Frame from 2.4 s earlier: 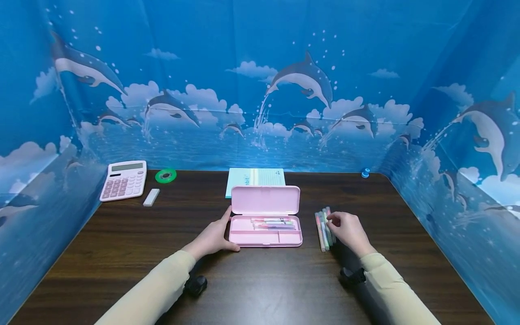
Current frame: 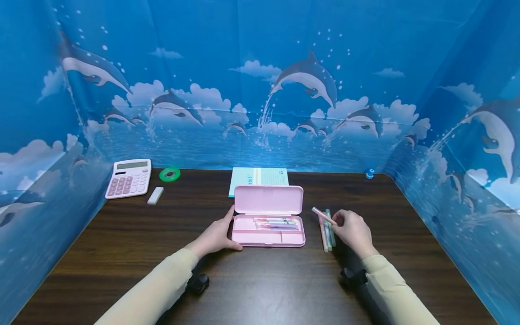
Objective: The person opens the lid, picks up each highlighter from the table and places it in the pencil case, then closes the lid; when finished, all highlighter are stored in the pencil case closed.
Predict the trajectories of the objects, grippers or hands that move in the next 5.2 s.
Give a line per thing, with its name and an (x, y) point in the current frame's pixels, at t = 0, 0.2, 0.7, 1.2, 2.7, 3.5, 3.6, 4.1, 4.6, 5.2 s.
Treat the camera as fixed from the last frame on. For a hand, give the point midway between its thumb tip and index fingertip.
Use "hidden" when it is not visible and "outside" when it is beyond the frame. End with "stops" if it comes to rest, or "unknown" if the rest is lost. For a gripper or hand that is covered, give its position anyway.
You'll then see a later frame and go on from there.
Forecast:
pale pink highlighter: (327, 218) (319, 219) (296, 224) (279, 228) (259, 240) stops
right hand: (328, 225) (319, 224) (296, 227) (277, 231) (267, 227) (302, 223) (308, 223) (326, 226) (327, 228) (330, 231)

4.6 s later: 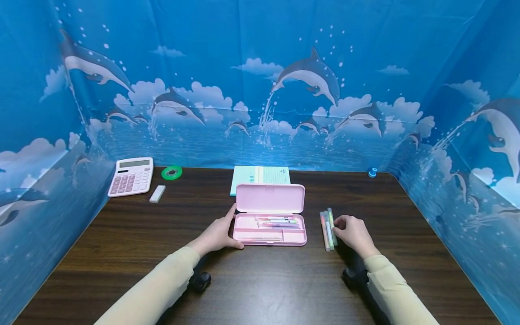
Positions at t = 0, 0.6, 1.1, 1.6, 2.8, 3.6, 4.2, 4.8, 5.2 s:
yellow highlighter: (333, 227) (335, 227) (338, 225) (329, 219) (276, 226) (260, 235) stops
right hand: (329, 228) (331, 230) (338, 232) (329, 226) (277, 230) (263, 230) (285, 223) (319, 224) (323, 230)

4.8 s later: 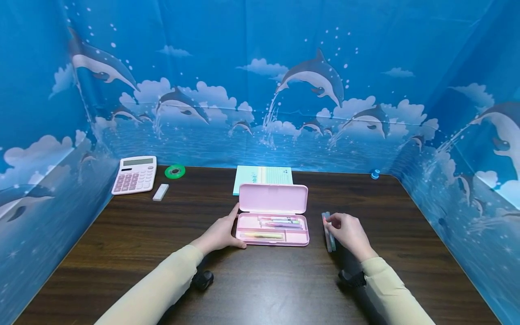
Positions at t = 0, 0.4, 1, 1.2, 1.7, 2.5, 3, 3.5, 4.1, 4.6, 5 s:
light blue highlighter: (331, 232) (331, 231) (333, 232) (335, 230) (337, 224) (307, 223) (288, 227) (267, 230) stops
right hand: (322, 225) (326, 231) (330, 233) (333, 234) (336, 231) (309, 228) (286, 229) (268, 231) (270, 227) (292, 225) (312, 226)

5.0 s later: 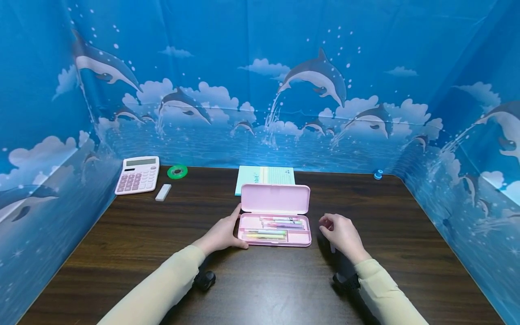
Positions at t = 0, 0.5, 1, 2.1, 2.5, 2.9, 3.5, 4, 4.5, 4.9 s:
coral orange highlighter: (331, 236) (330, 233) (330, 233) (318, 227) (301, 228) (280, 231) (263, 236) stops
right hand: (315, 227) (324, 230) (327, 236) (319, 232) (302, 232) (283, 235) (266, 236) stops

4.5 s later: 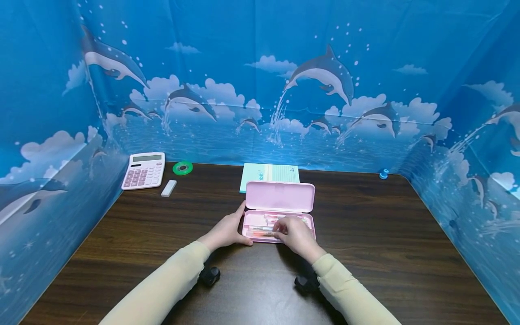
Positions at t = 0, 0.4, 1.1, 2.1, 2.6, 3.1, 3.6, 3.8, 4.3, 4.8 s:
right hand: (268, 234) (271, 231) (308, 214) (308, 215) (311, 210) (305, 218) (303, 224) stops

